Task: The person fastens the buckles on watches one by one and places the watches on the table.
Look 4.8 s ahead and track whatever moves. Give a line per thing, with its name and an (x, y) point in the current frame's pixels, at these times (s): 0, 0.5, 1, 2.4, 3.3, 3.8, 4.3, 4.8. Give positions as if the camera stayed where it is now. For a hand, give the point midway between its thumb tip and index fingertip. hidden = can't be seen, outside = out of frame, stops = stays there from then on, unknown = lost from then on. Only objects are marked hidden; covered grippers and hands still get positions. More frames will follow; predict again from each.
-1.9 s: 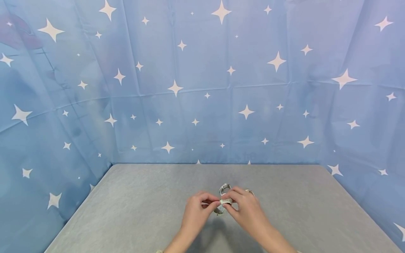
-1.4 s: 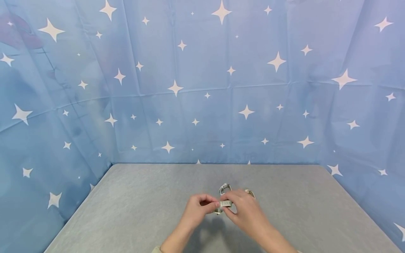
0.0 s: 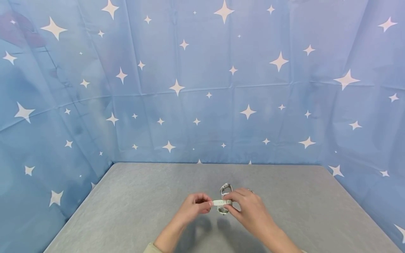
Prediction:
left hand: (218, 204) (217, 205) (217, 204) (225, 204) stops

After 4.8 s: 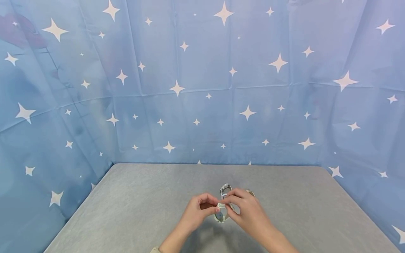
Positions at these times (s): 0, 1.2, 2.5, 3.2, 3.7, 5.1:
pale green wristwatch: (221, 212) (221, 214) (221, 214) (221, 213) (222, 214) (221, 203)
left hand: (225, 206) (227, 208) (226, 206) (225, 204) (226, 204) (221, 192)

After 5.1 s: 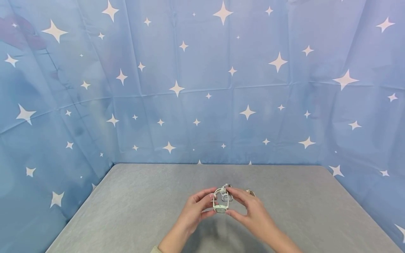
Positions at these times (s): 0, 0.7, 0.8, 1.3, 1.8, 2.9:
pale green wristwatch: (221, 202) (222, 202) (222, 202) (224, 202) (222, 201) (213, 189)
left hand: (221, 191) (222, 194) (223, 194) (225, 197) (224, 197) (213, 186)
right hand: (231, 200) (231, 197) (232, 198) (233, 197) (232, 197) (225, 189)

